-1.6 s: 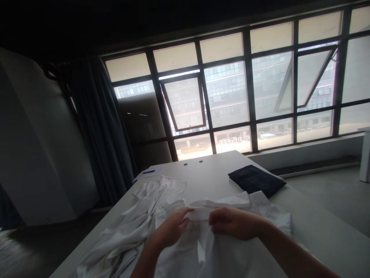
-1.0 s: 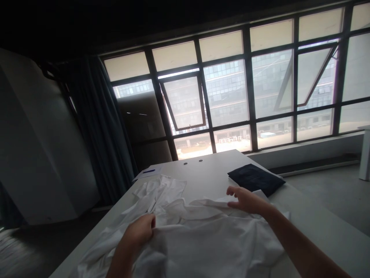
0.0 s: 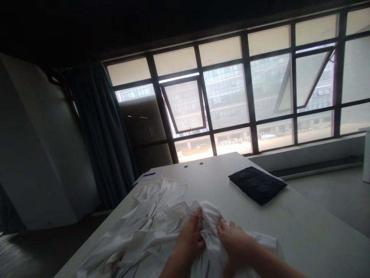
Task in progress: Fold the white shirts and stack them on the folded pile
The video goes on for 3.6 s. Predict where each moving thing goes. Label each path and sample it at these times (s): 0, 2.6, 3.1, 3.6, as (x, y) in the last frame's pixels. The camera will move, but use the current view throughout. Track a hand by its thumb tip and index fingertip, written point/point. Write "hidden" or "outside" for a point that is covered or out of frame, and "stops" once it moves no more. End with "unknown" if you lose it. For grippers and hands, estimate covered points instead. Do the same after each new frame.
white shirt: (199, 241) (142, 205) (143, 213) (144, 210)
left hand: (202, 242)/(200, 208) (127, 227)/(128, 208) (141, 224)/(139, 222) (163, 229)/(162, 223)
right hand: (232, 274)/(215, 230) (183, 185)/(184, 174) (245, 189)/(244, 184) (257, 191)/(257, 191)

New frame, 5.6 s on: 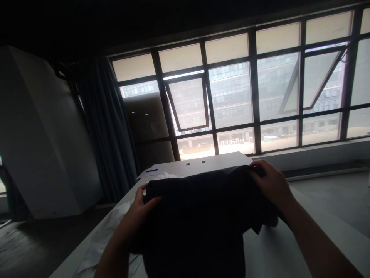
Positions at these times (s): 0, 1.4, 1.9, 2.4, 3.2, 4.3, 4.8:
dark navy shirt: (199, 216) (195, 209) (211, 237) (170, 231) (144, 211) (144, 215) (144, 215)
white shirt: hidden (261, 181) (261, 181) (261, 181) (261, 181) (232, 230) (223, 239)
left hand: (157, 193)/(150, 184) (141, 195)/(137, 190) unknown
right hand: (248, 170)/(250, 167) (233, 216)/(231, 215) (252, 192)/(250, 190) (219, 182)/(217, 179) (245, 197)/(243, 190) (244, 189)/(243, 192) (255, 186)/(256, 187)

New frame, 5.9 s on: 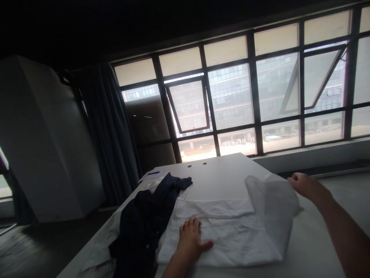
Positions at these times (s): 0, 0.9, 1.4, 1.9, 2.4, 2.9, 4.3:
white shirt: (234, 228) (243, 232) (244, 234) (246, 237) (242, 235) (243, 232) (226, 238)
left hand: (211, 244)/(200, 223) (216, 237)/(214, 243) (215, 263)/(213, 251) (216, 241)/(216, 235) (190, 201)/(188, 201) (215, 267)/(211, 216) (214, 275)/(212, 229)
right hand: (286, 179)/(292, 187) (238, 208)/(240, 211) (247, 189)/(247, 187) (237, 208)/(236, 207) (232, 224)/(225, 192) (228, 262)/(219, 259) outside/(226, 250)

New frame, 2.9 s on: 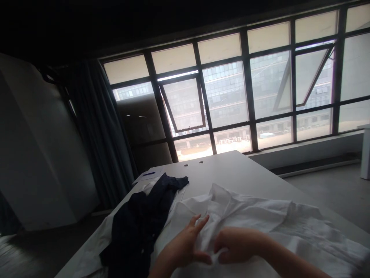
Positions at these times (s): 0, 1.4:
white shirt: (240, 232) (223, 238)
left hand: (212, 270)/(208, 217) (212, 277)/(208, 229)
right hand: (225, 263)/(216, 261) outside/(223, 250)

